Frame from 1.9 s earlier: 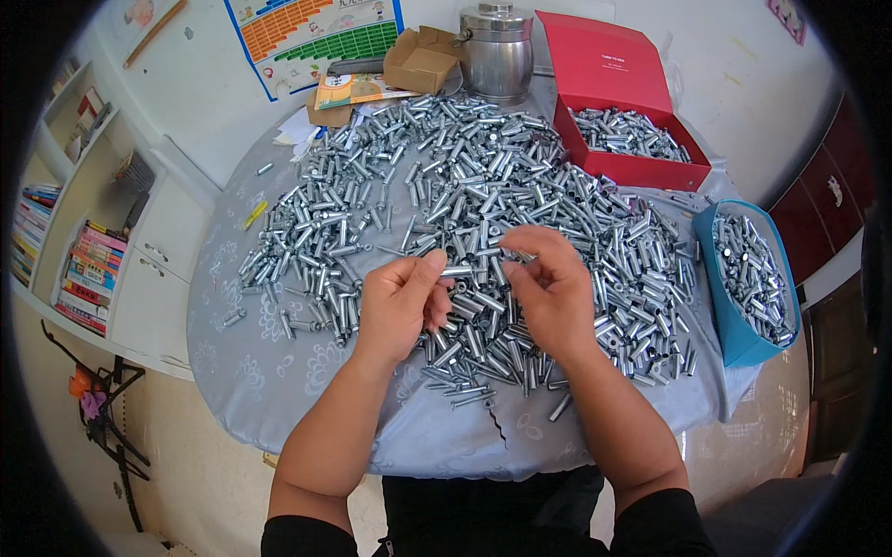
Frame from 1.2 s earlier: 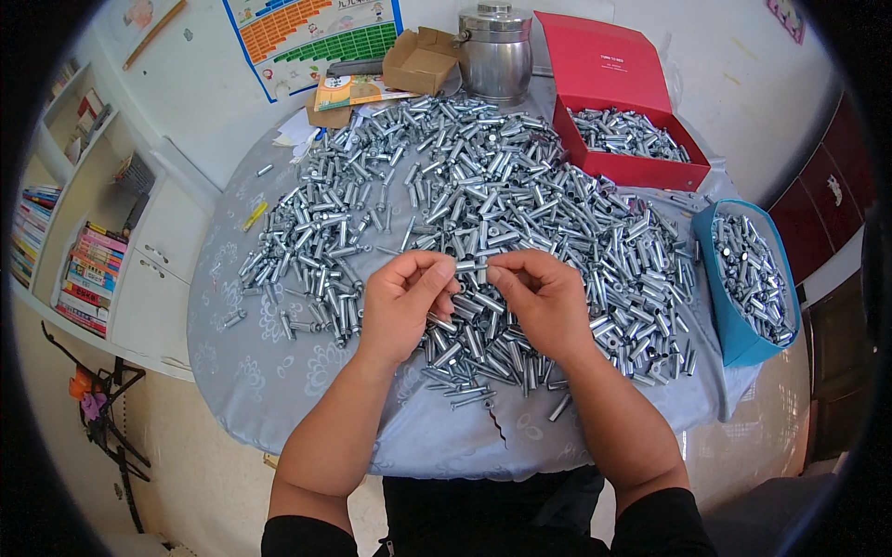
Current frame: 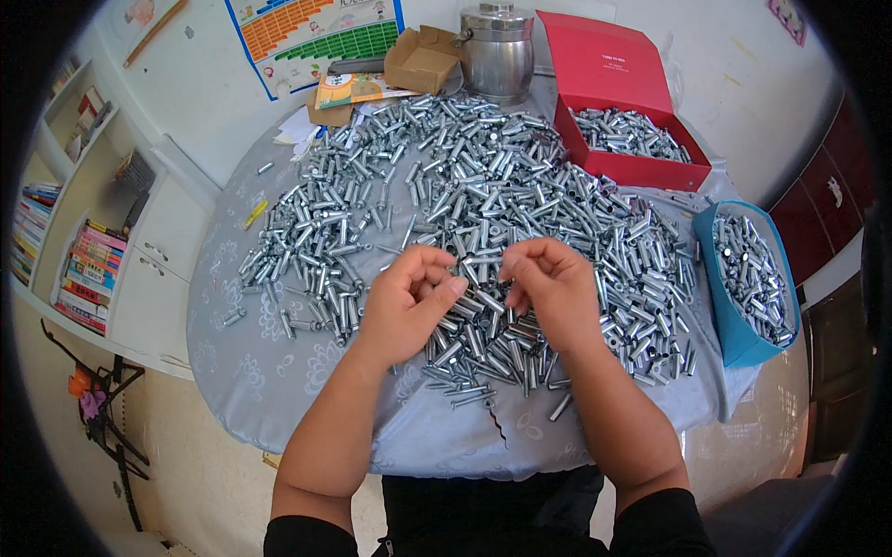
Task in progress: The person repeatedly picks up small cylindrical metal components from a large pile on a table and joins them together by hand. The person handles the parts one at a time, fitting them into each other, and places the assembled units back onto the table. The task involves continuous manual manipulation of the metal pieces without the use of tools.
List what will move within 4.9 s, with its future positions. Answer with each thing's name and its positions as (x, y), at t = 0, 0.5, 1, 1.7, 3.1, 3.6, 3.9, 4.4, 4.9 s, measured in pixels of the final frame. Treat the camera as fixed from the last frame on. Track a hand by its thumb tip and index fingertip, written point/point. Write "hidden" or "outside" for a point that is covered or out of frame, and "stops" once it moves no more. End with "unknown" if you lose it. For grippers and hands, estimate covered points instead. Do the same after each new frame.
silver sleeve bolt: hidden (449, 351) (468, 288) (476, 273) stops
left hand: (460, 285)/(455, 275) (445, 367)/(431, 352) (465, 302)/(464, 283) (458, 279)/(463, 271) (453, 273)/(459, 267) (453, 272)/(458, 267) (450, 268)/(456, 265) (448, 267)/(453, 260) (456, 273)/(460, 264)
right hand: (511, 257)/(506, 261) (554, 235)/(546, 222) (489, 276)/(490, 284) (495, 272)/(490, 266) (494, 275)/(491, 260) (494, 280)/(490, 269) (506, 270)/(505, 245) (507, 264)/(511, 242) (495, 283)/(493, 269)

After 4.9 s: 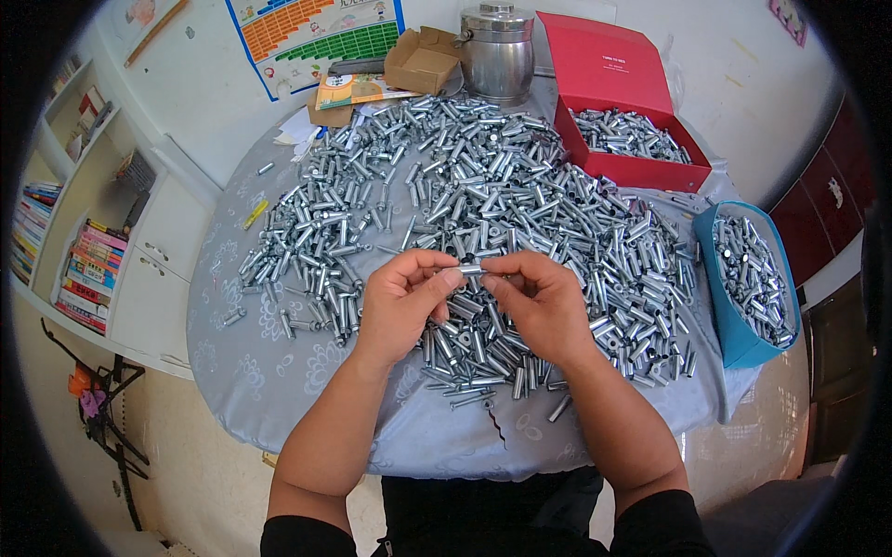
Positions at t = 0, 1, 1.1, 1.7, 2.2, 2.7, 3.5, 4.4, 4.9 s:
silver sleeve bolt: hidden hidden hidden hidden hidden (368, 291) (431, 268) (471, 272) (471, 269)
left hand: (451, 273)/(456, 265) (446, 269)/(455, 266) (450, 271)/(460, 266) (387, 281)/(390, 282) (352, 293)/(329, 284) (368, 309)/(366, 282) (434, 281)/(436, 271) (446, 273)/(450, 270) (448, 273)/(452, 269)
right hand: (490, 284)/(489, 270) (490, 277)/(488, 264) (493, 279)/(490, 273) (571, 230)/(575, 207) (560, 233)/(554, 222) (554, 235)/(549, 223) (542, 241)/(531, 235) (492, 280)/(490, 265) (492, 273)/(489, 257)

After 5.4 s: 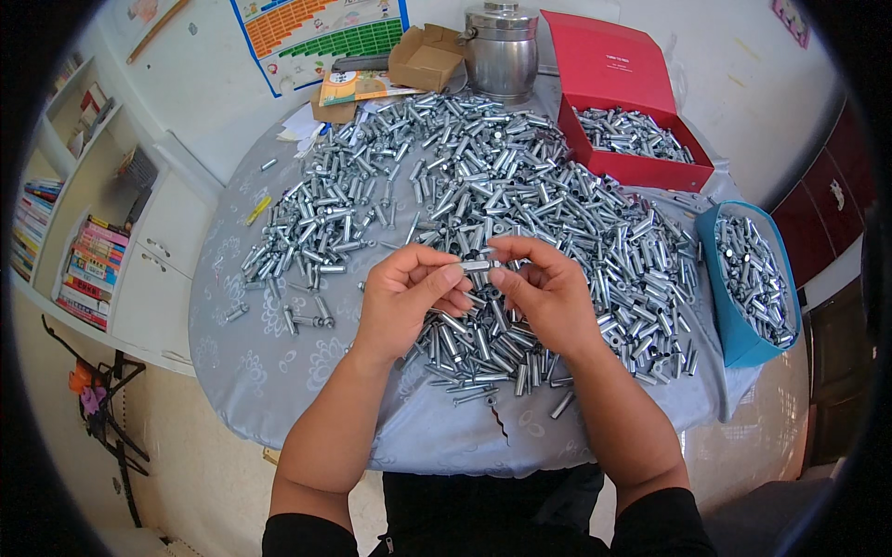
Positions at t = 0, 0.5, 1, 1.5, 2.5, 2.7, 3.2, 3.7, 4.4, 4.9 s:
left hand: (450, 270)/(456, 263) (452, 269)/(457, 261) (454, 270)/(458, 262) (440, 256)/(445, 266) (452, 266)/(454, 258) (457, 272)/(464, 259) (444, 263)/(452, 252) (455, 277)/(461, 260) (437, 348)/(448, 337) (438, 344)/(448, 326)
right hand: (496, 268)/(493, 256) (495, 270)/(493, 260) (500, 263)/(493, 258) (510, 267)/(506, 247) (543, 233)/(560, 203) (497, 277)/(496, 253) (560, 227)/(573, 206) (499, 268)/(495, 270) (556, 232)/(545, 224) (547, 232)/(532, 234)

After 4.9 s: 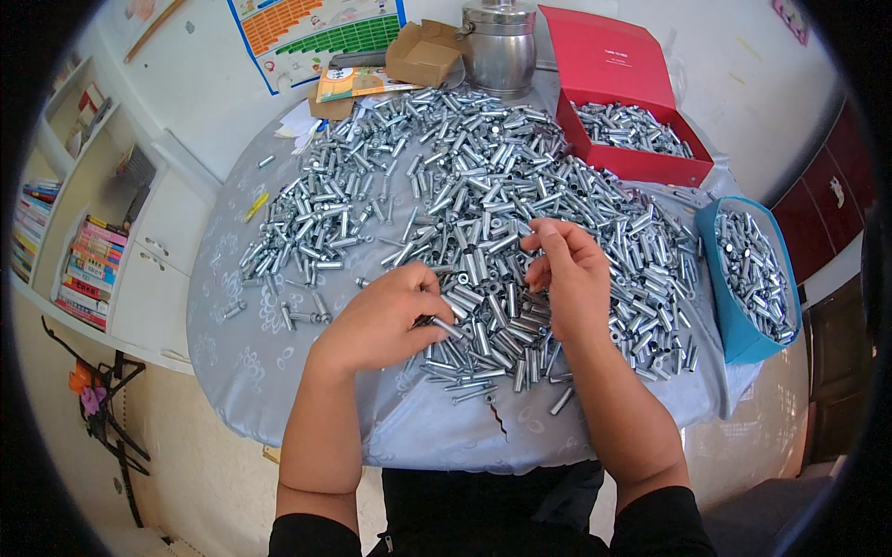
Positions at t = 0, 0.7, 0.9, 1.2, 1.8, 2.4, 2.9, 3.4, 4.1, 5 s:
silver sleeve bolt: (445, 327) (469, 263) (469, 263) (470, 261) (471, 261) (471, 262) (466, 257) (470, 258) stops
left hand: (437, 340)/(446, 321) (453, 275)/(462, 256) (454, 273)/(463, 254) (452, 270)/(462, 252) (451, 268)/(461, 253) (451, 266)/(462, 253) (440, 256)/(452, 251) (449, 264)/(459, 251) (454, 269)/(461, 255) (441, 257)/(447, 248)
right hand: (546, 226)/(530, 229) (502, 249)/(495, 252) (495, 266)/(490, 268) (495, 268)/(490, 258) (494, 264)/(489, 256) (495, 264)/(490, 264) (499, 260)/(495, 254) (496, 262)/(491, 252) (493, 267)/(491, 246) (506, 258)/(500, 257)

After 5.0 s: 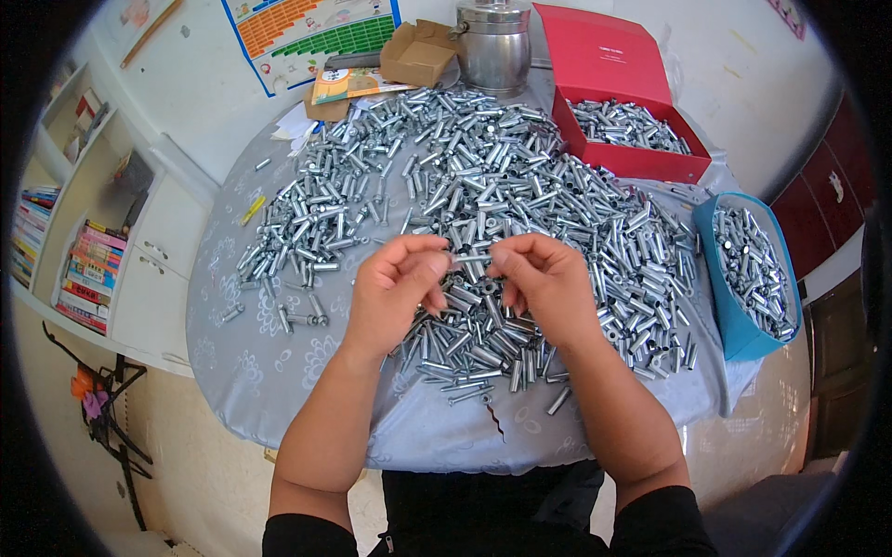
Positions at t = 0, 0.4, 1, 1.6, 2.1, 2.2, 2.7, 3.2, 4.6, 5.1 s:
silver sleeve bolt: hidden hidden (422, 266) (459, 263) (471, 275) (473, 275) (459, 258) (468, 262) stops
left hand: (434, 258)/(441, 248) (394, 273)/(402, 264) (417, 288)/(419, 267) (453, 274)/(457, 251) (462, 284)/(468, 274) (463, 283)/(467, 281) (437, 258)/(450, 282) stops
right hand: (501, 257)/(494, 256) (571, 215)/(580, 190) (537, 228)/(525, 226) (490, 257)/(486, 291) (496, 255)/(499, 293) (496, 255)/(499, 293) (487, 269)/(479, 247) (486, 269)/(481, 258) (493, 257)/(483, 257) (488, 264)/(486, 245)

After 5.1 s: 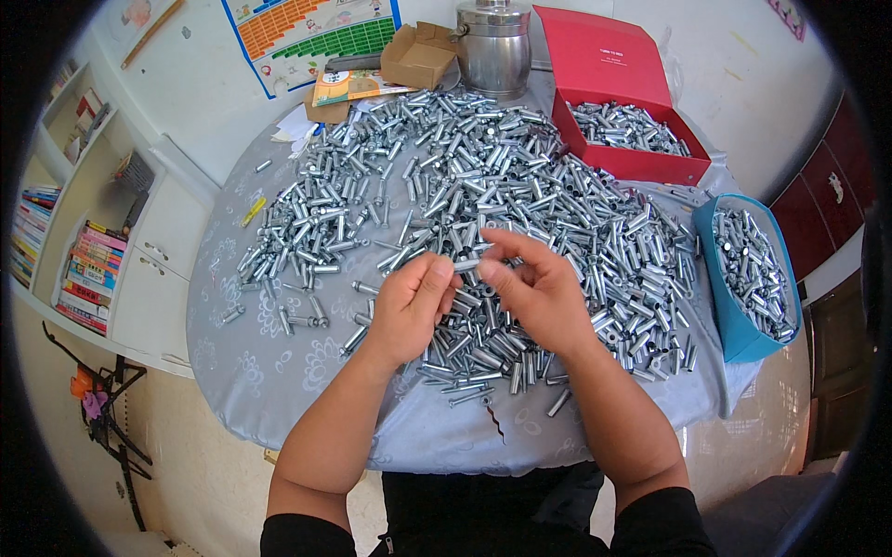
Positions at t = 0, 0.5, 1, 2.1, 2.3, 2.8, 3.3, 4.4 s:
silver sleeve bolt: hidden hidden hidden hidden hidden (412, 278) (448, 257) (470, 265)
left hand: (443, 261)/(454, 289) (437, 258)/(451, 282) (451, 266)/(462, 283) (400, 236)/(419, 249) (390, 245)/(394, 246) (408, 287)/(411, 272) (433, 267)/(434, 247) (446, 269)/(455, 261)
right hand: (488, 267)/(487, 248) (492, 271)/(492, 260) (486, 275)/(484, 260) (504, 255)/(501, 259) (557, 224)/(553, 215) (544, 228)/(534, 223) (505, 246)/(494, 268) (492, 260)/(485, 256)

